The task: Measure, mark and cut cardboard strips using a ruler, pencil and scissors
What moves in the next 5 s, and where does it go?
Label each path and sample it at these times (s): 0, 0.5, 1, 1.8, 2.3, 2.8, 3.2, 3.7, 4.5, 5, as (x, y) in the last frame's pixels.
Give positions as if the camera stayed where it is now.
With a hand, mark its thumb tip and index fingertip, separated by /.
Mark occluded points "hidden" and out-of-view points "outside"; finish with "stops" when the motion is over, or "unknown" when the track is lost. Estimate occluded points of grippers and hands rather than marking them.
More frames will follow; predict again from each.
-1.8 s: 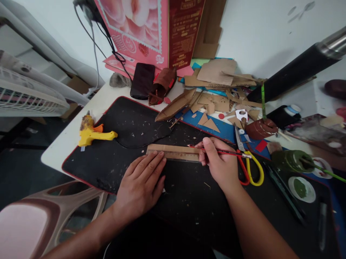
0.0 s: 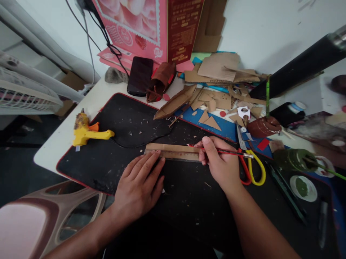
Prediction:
clear plastic ruler: (174, 155) (174, 155) (173, 155) (173, 155) (173, 155) (173, 157) (173, 158) (173, 161) (179, 166) (180, 166)
red pencil: (221, 151) (221, 151) (219, 150) (219, 150) (219, 151) (218, 153) (219, 154) (221, 155) (231, 153) (229, 151)
left hand: (161, 174)/(165, 159) (159, 175)/(166, 159) (160, 174)/(164, 159) (161, 174)/(164, 159) (160, 173)/(165, 160) (159, 173)/(165, 160) (159, 174)/(165, 161) (158, 173)/(165, 161) (157, 176)/(167, 167) (156, 173)/(167, 166)
right hand: (203, 137)/(197, 149) (203, 137)/(195, 149) (201, 137)/(195, 148) (201, 137)/(195, 149) (202, 137)/(196, 149) (202, 139)/(194, 151) (202, 140)/(194, 150) (208, 141)/(196, 150) (221, 135)/(206, 146) (218, 134)/(204, 147)

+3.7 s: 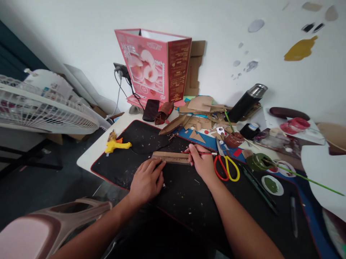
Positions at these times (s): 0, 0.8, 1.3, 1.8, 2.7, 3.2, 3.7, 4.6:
clear plastic ruler: (171, 160) (175, 165) (176, 165) (177, 165) (172, 167) (176, 170) (175, 177) (188, 172)
long cardboard strip: (171, 155) (171, 155) (171, 155) (176, 157) (176, 162) (179, 167) stops
red pencil: (200, 153) (206, 151) (205, 150) (205, 151) (208, 152) (208, 153) (204, 154) (215, 149)
left hand: (161, 171)/(166, 163) (160, 173)/(167, 166) (159, 170)/(167, 165) (172, 165)/(174, 152) (189, 174)/(198, 171) (184, 182)/(197, 180) (167, 170)/(172, 167) (181, 174)/(184, 172)
right hand: (190, 143)/(186, 153) (197, 139)/(192, 149) (196, 139)/(191, 150) (199, 140)/(193, 149) (201, 140)/(194, 150) (199, 142)/(193, 150) (197, 143)/(192, 152) (210, 137)/(203, 146)

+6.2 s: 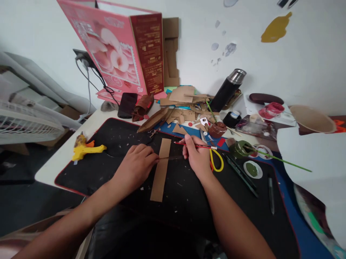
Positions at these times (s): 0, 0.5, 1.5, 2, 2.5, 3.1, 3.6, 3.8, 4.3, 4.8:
red pencil: (196, 145) (192, 147) (187, 149) stops
left hand: (157, 160)/(157, 161) (161, 160)/(165, 156) (160, 171)/(165, 158) (160, 172)/(166, 157) (158, 172)/(165, 160) (159, 172)/(165, 157) stops
right hand: (186, 134)/(180, 144) (183, 136)/(177, 145) (174, 140)/(172, 150) stops

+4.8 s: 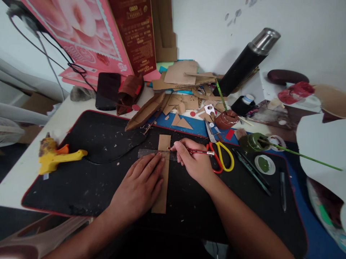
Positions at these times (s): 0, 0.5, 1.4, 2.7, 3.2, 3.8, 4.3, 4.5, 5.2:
clear plastic ruler: (162, 155) (163, 155) (162, 155) (163, 155) (163, 157) (165, 168) (167, 168) (164, 169) (160, 164)
red pencil: (192, 151) (190, 151) (184, 153) (190, 153) (195, 153) (193, 156) (175, 160) (174, 161) (175, 164)
cardboard boat hull: (144, 112) (144, 112) (144, 112) (144, 112) (144, 112) (144, 112) (156, 110) (139, 83) (99, 123)
left hand: (160, 176)/(165, 159) (160, 177)/(165, 160) (161, 177)/(166, 160) (161, 176)/(165, 159) (160, 178)/(165, 162) (138, 142)/(143, 129) (145, 122)/(142, 119) (136, 108)/(132, 109) (117, 144)/(123, 132)
right hand: (175, 142)/(172, 152) (174, 142)/(172, 152) (167, 146)/(166, 158) (174, 143)/(171, 156) (179, 143)/(175, 155) (178, 146)/(178, 158) (160, 165)/(165, 156) (158, 168)/(164, 157) (165, 168)/(166, 160)

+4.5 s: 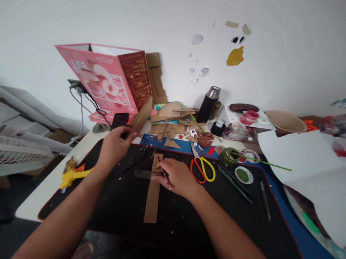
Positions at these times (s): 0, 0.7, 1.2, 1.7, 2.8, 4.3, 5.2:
clear plastic ruler: (155, 176) (154, 176) (155, 175) (162, 172) (139, 157) (142, 156) (159, 138)
red pencil: (164, 172) (166, 176) (165, 179) (172, 170) (158, 167) (161, 159) (173, 149)
cardboard boat hull: (141, 118) (113, 143) (116, 144) (117, 145) (127, 157) (130, 155) (151, 135)
left hand: (138, 133)/(135, 134) (123, 155)/(128, 149) (128, 156)/(131, 154) (126, 157)/(130, 155) (141, 176)/(145, 169) (142, 175)/(148, 170) (163, 141)/(161, 145)
right hand: (151, 178)/(156, 170) (158, 181)/(159, 174) (158, 179)/(158, 179) (161, 167)/(164, 169) (143, 163)/(149, 161) (145, 158)/(153, 158) (162, 145)/(165, 147)

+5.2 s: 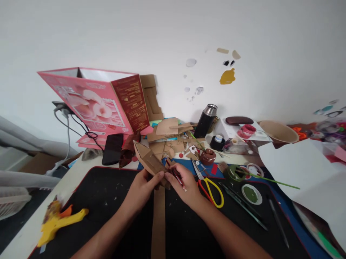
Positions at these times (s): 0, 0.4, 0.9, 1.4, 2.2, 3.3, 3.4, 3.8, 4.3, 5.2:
red pencil: (177, 176) (187, 179) (189, 175) (195, 170) stops
cardboard boat hull: (151, 163) (131, 161) (136, 161) (136, 161) (141, 164) (144, 163) stops
left hand: (166, 171)/(163, 172) (145, 162)/(144, 162) (142, 161)/(146, 161) (147, 164)/(148, 166) (150, 166)/(156, 166) (153, 166)/(158, 168) (152, 166)/(159, 167) (152, 166)/(159, 168) (152, 166)/(160, 168) (152, 165)/(159, 165)
right hand: (165, 174)/(167, 174) (173, 169)/(174, 178) (174, 168)/(176, 176) (182, 162)/(182, 170) (178, 164)/(181, 171) stops

